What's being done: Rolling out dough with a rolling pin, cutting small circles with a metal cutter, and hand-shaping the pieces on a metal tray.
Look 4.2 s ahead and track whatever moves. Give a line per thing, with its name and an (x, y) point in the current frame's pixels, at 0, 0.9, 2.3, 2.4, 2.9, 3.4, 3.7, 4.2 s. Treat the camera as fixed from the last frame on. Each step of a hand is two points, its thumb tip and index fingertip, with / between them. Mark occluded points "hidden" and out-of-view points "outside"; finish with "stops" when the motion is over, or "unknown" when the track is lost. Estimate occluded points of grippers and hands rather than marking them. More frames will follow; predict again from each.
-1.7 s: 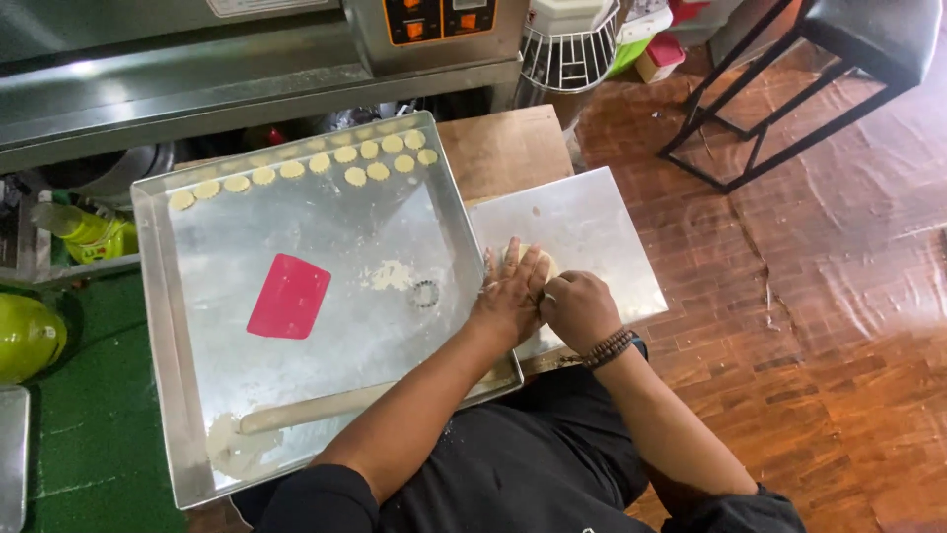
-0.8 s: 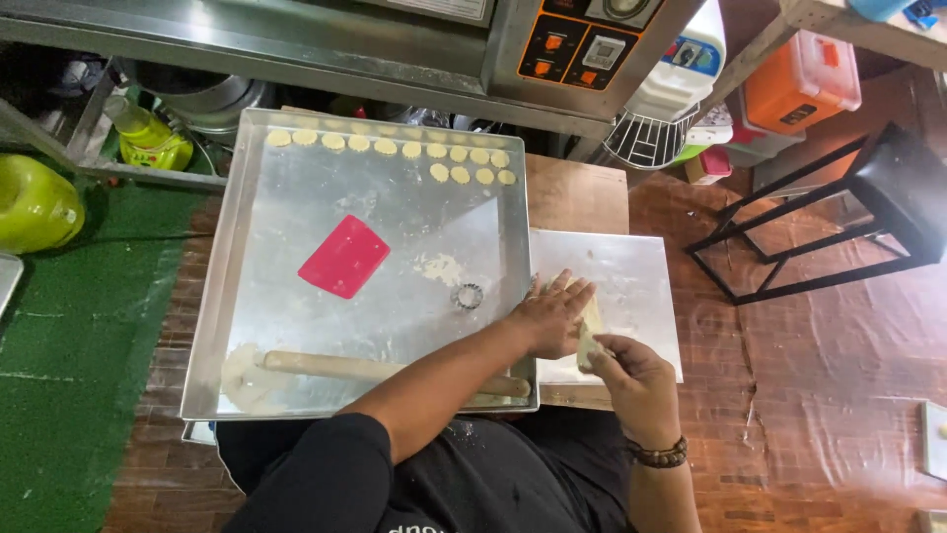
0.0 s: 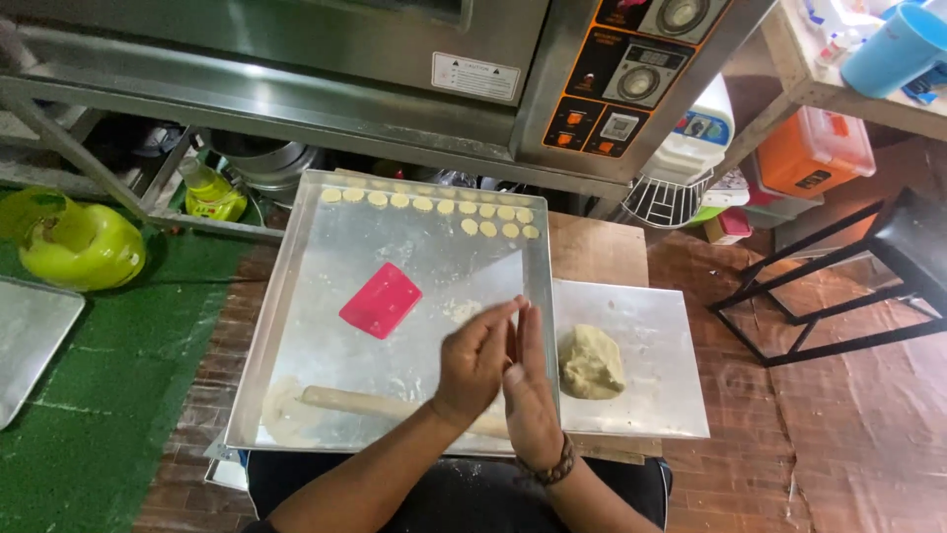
left hand: (503, 322)/(520, 305) (526, 403)/(550, 313) (534, 354)/(502, 317) (530, 370)/(516, 311) (549, 450)/(567, 340) (533, 431)/(554, 336) (538, 430)/(556, 340) (525, 406)/(530, 317)
right hand: (515, 367)/(531, 309) (480, 394)/(492, 364) (534, 349)/(495, 312) (531, 350)/(491, 314) (537, 343)/(508, 294) (507, 378)/(488, 320) (494, 363)/(479, 332) (511, 360)/(477, 335)

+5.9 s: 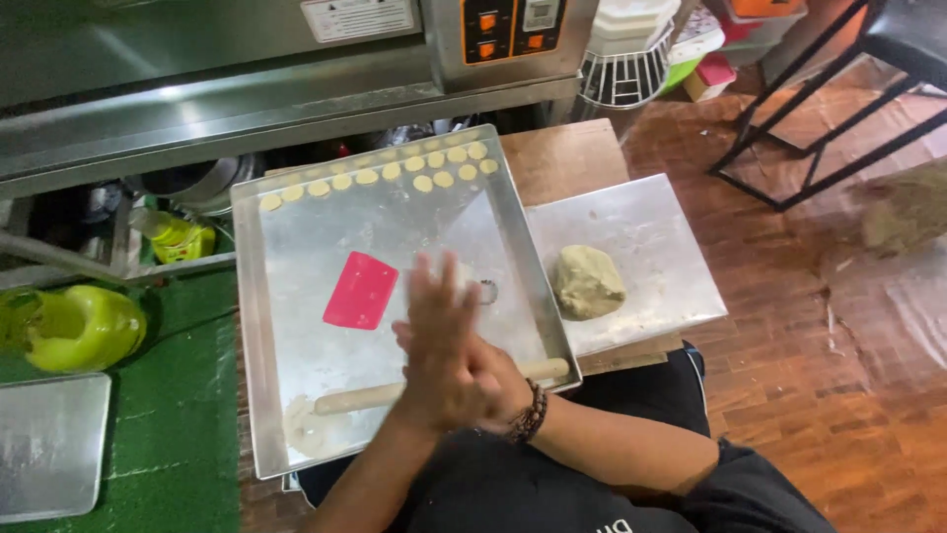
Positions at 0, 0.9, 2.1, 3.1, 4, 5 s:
left hand: (456, 342)/(427, 300) (536, 406)/(512, 292) (519, 401)/(506, 303) (536, 392)/(507, 300) (499, 384)/(476, 293) (519, 392)/(491, 290)
right hand: (498, 363)/(464, 294) (496, 289)/(446, 264) (458, 332)/(432, 308) (475, 313)/(431, 284) (534, 374)/(493, 281) (520, 325)/(462, 262)

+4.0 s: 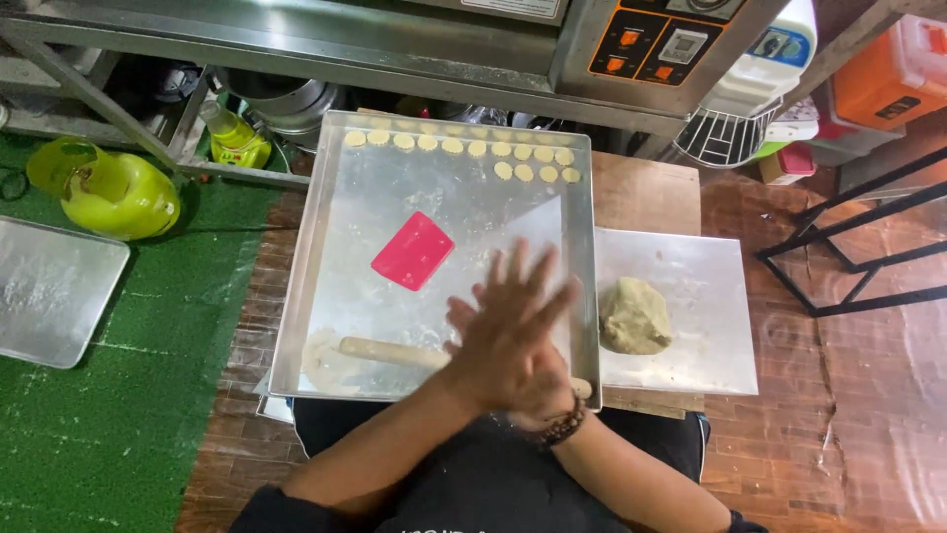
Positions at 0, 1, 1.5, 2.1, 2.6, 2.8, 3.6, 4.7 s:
left hand: (573, 385)/(582, 292) (584, 399)/(593, 295) (568, 374)/(564, 274) (575, 394)/(581, 291) (579, 382)/(576, 285) (572, 394)/(587, 297) (568, 358)/(563, 267) (570, 364)/(572, 272)
right hand: (591, 388)/(579, 287) (594, 337)/(553, 259) (598, 319)/(548, 255) (582, 306)/(529, 255) (574, 295)/(523, 253) (572, 283)/(524, 250) (583, 323)/(551, 260) (556, 288)/(513, 253)

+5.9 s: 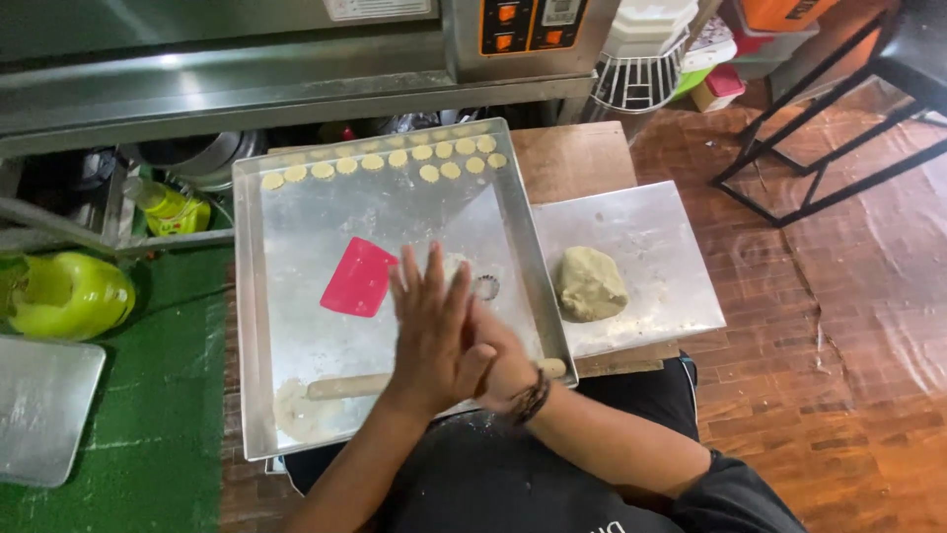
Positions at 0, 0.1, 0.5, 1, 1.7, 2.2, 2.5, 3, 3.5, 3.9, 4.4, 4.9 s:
left hand: (495, 351)/(467, 263) (538, 392)/(509, 287) (540, 399)/(523, 301) (505, 351)/(469, 268) (522, 382)/(505, 287) (506, 355)/(473, 268) (504, 360)/(477, 274) (508, 356)/(476, 271) (522, 388)/(503, 288) (504, 374)/(484, 280) (511, 375)/(483, 283) (514, 404)/(501, 307)
right hand: (471, 339)/(437, 286) (508, 284)/(452, 260) (505, 282)/(440, 255) (484, 281)/(419, 265) (511, 275)/(457, 250) (496, 274)/(429, 263) (499, 278)/(421, 272) (509, 284)/(441, 259) (506, 276)/(434, 244) (513, 381)/(496, 288) (502, 324)/(471, 255) (536, 280)/(503, 245)

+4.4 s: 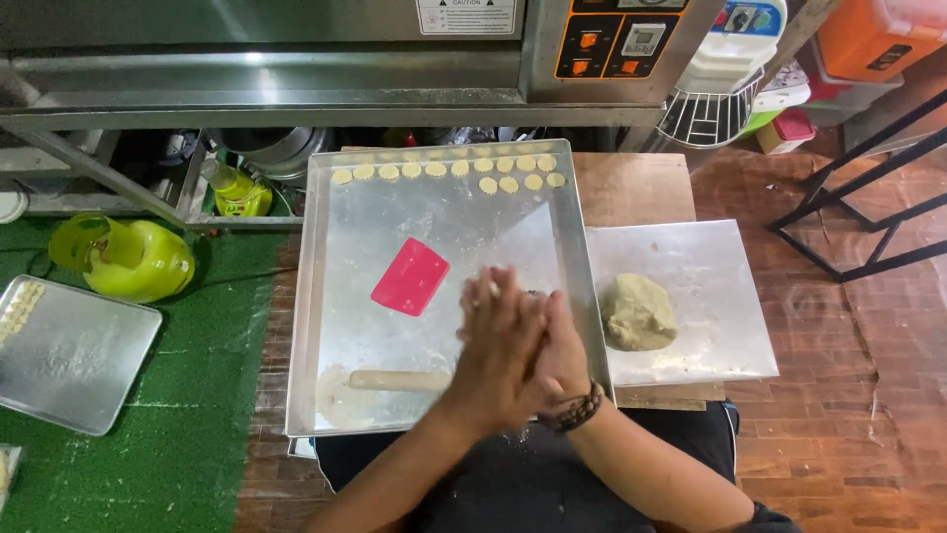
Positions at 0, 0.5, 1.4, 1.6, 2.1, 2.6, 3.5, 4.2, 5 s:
left hand: (565, 390)/(548, 296) (567, 418)/(565, 321) (550, 379)/(535, 296) (564, 408)/(562, 314) (549, 375)/(532, 292) (569, 409)/(563, 319) (551, 381)/(541, 290) (556, 381)/(543, 291) (567, 399)/(556, 307)
right hand: (559, 338)/(533, 268) (586, 301)/(556, 263) (551, 299)/(500, 276) (546, 301)/(490, 282) (548, 301)/(483, 293) (561, 281)/(482, 269) (550, 290)/(471, 285) (554, 326)/(515, 270) (543, 317)/(511, 269)

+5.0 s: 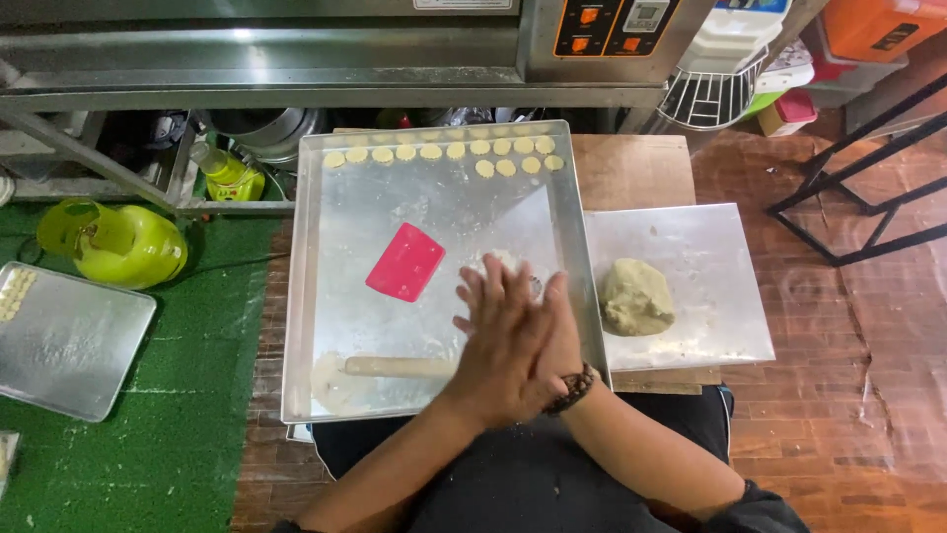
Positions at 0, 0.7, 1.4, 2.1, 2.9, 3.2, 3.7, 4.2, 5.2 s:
small piece of dough: hidden hidden hidden hidden (476, 332) (485, 332) (498, 332) stops
wooden rolling pin: (451, 369) (451, 369) (451, 369) (451, 369) (451, 369) (451, 369) (470, 350) (474, 350) (469, 302)
round fluted metal cutter: (533, 287) (533, 287) (533, 287) (533, 287) (533, 287) (533, 287) (537, 275) (546, 268) (546, 268)
left hand: (566, 383)/(556, 291) (568, 381)/(551, 289) (566, 379)/(553, 287) (554, 360)/(534, 273) (486, 315)/(465, 261) (483, 346)/(470, 320) (476, 393)/(481, 361) (477, 373)/(474, 360) (484, 322)/(475, 299)
right hand: (542, 301)/(509, 253) (534, 305)/(504, 259) (529, 314)/(501, 274) (527, 320)/(493, 275) (464, 340)/(458, 325) (493, 347)/(489, 324) (526, 315)/(524, 294) (527, 382)/(520, 357) (518, 309)/(522, 277)

